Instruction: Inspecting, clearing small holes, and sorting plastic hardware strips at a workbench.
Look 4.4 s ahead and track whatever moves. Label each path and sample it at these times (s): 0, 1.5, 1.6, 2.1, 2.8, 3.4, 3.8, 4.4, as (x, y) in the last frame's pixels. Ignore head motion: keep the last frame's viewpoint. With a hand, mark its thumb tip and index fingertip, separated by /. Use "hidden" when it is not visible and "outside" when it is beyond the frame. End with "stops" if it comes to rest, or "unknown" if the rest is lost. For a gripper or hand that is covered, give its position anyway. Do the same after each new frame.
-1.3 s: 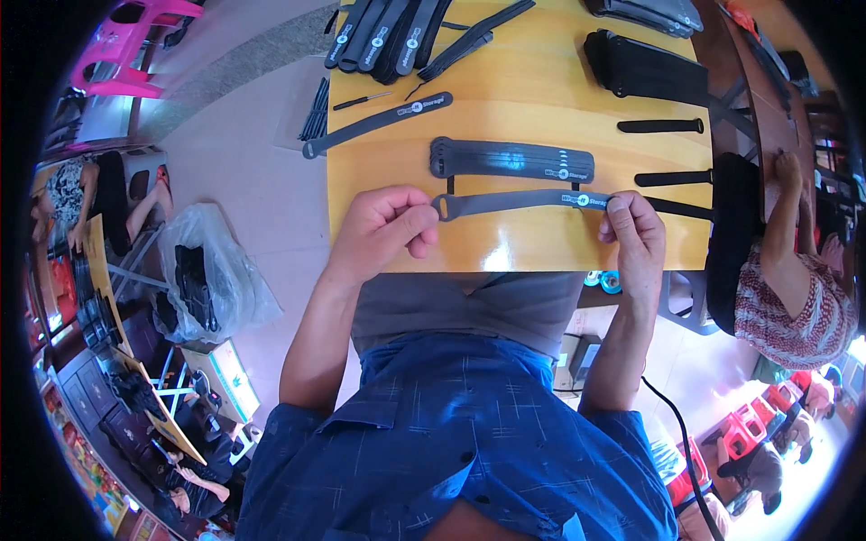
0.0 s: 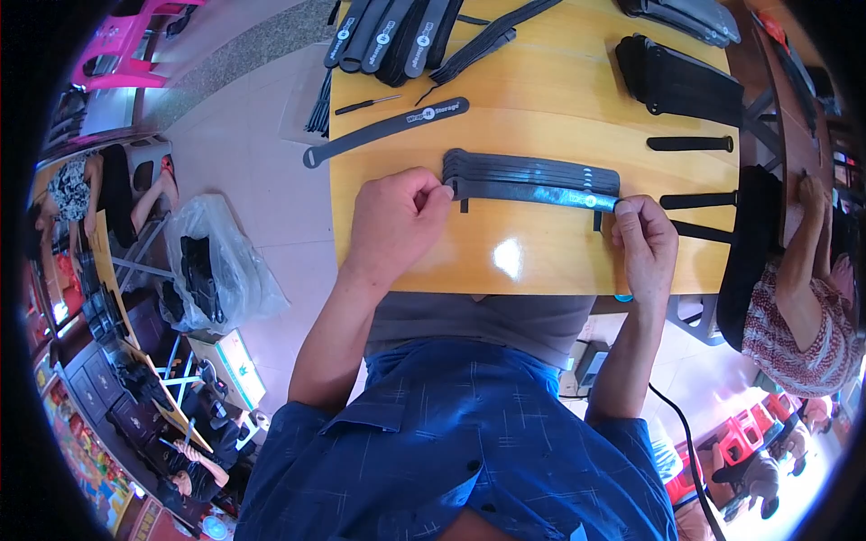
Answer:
left hand: (446, 191)/(437, 203) (445, 190)/(435, 203) (444, 190)/(435, 203) (440, 189)/(430, 202) (440, 188)/(429, 200) (429, 193)/(424, 187) (529, 250)/(550, 197) (491, 243)/(463, 170)
right hand: (623, 201)/(617, 217) (614, 200)/(611, 211) (613, 200)/(611, 211) (609, 201)/(609, 212) (609, 201)/(611, 211) (610, 195)/(624, 192) (544, 226)/(561, 179) (542, 230)/(565, 179)

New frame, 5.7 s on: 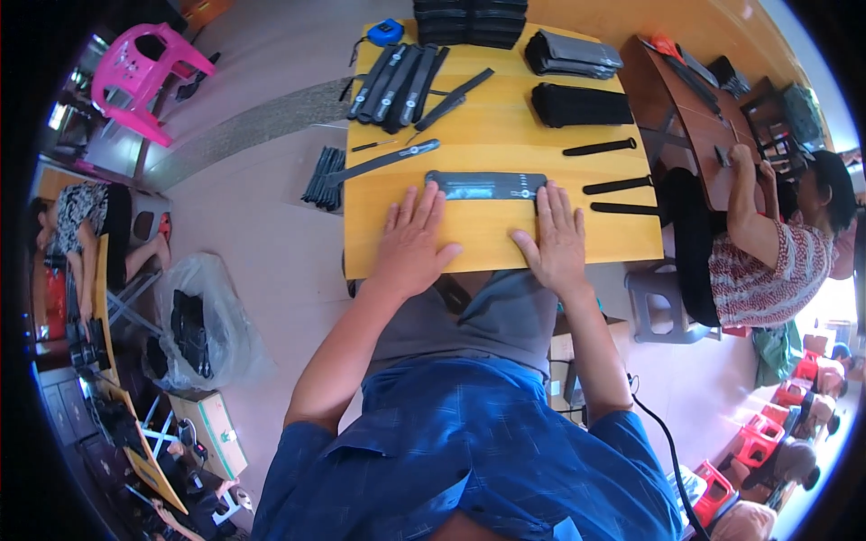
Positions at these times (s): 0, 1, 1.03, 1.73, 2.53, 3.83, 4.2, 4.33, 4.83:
gray hook-and-loop strap with white logo: (384, 160) hidden hidden (475, 247) (489, 218) (490, 206) stops
left hand: (454, 245)/(436, 193) (372, 209)/(372, 204) (383, 221)/(384, 217) (431, 245)/(430, 238) (428, 218)/(426, 220) (425, 207)/(420, 215) stops
right hand: (515, 231)/(548, 189) (457, 225)/(455, 172) (444, 231)/(435, 177) (470, 255)/(475, 254) (549, 219)/(546, 220) (553, 204)/(553, 202) stops

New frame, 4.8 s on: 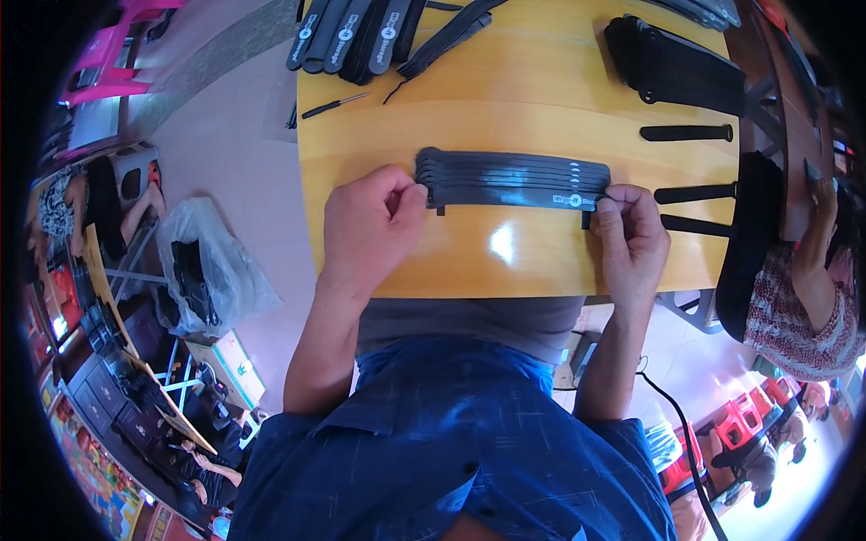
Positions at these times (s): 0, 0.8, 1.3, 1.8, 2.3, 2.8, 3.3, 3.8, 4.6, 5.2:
gray hook-and-loop strap with white logo: (695, 226) (695, 226) (695, 226) (695, 226) (695, 226) (695, 226) (695, 226) (673, 273) (555, 334) (523, 245)
left hand: (419, 190)/(411, 199) (407, 189)/(402, 201) (415, 188)/(402, 197) (407, 195)/(394, 186) (543, 270)/(533, 174) unknown
right hand: (606, 199)/(609, 194) (598, 199)/(606, 197) (598, 195)/(607, 194) (610, 196)/(637, 191) (513, 230)/(546, 165) (505, 236)/(543, 168) (639, 223)/(683, 199) (626, 271)/(675, 254) (600, 330)/(602, 312) (620, 243)/(613, 237)

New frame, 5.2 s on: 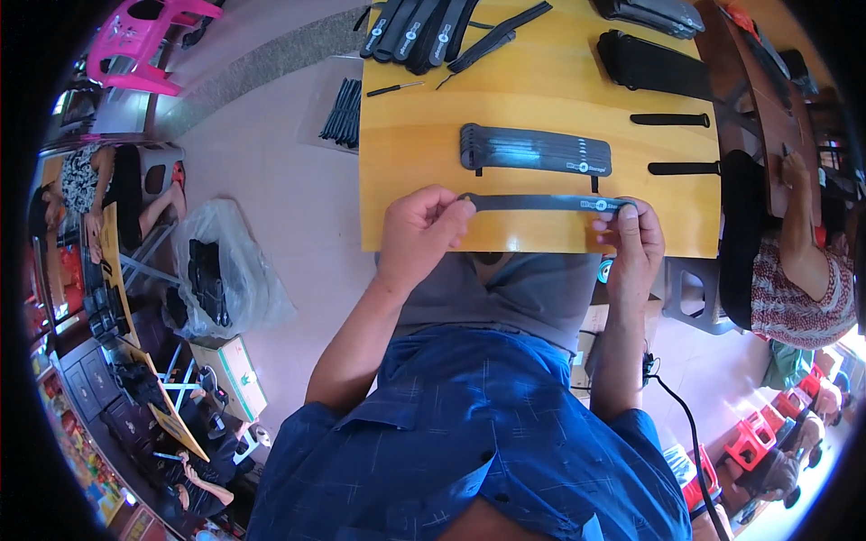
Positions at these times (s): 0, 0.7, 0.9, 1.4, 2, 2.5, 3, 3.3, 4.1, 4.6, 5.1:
gray hook-and-loop strap with white logo: (547, 202) (541, 171) (543, 171) (541, 172) (539, 171) (538, 170) (537, 170) (537, 170) (535, 163) stops
left hand: (466, 205)/(466, 212) (461, 173)/(455, 185) (462, 174)/(455, 185) (463, 175)/(456, 185) (464, 174)/(455, 185) (462, 173)/(453, 184) (460, 171)/(451, 185) (459, 172)/(447, 187) (455, 168)/(443, 167) (559, 234)/(541, 153) (506, 219)/(471, 148)
right hand: (625, 204)/(619, 202) (620, 183)/(613, 190) (622, 183)/(614, 191) (621, 184)/(615, 193) (616, 183)/(612, 193) (611, 183)/(609, 193) (609, 184)/(608, 195) (609, 184)/(609, 195) (605, 179)/(623, 167) (537, 207)/(547, 155) (536, 208)/(548, 154)

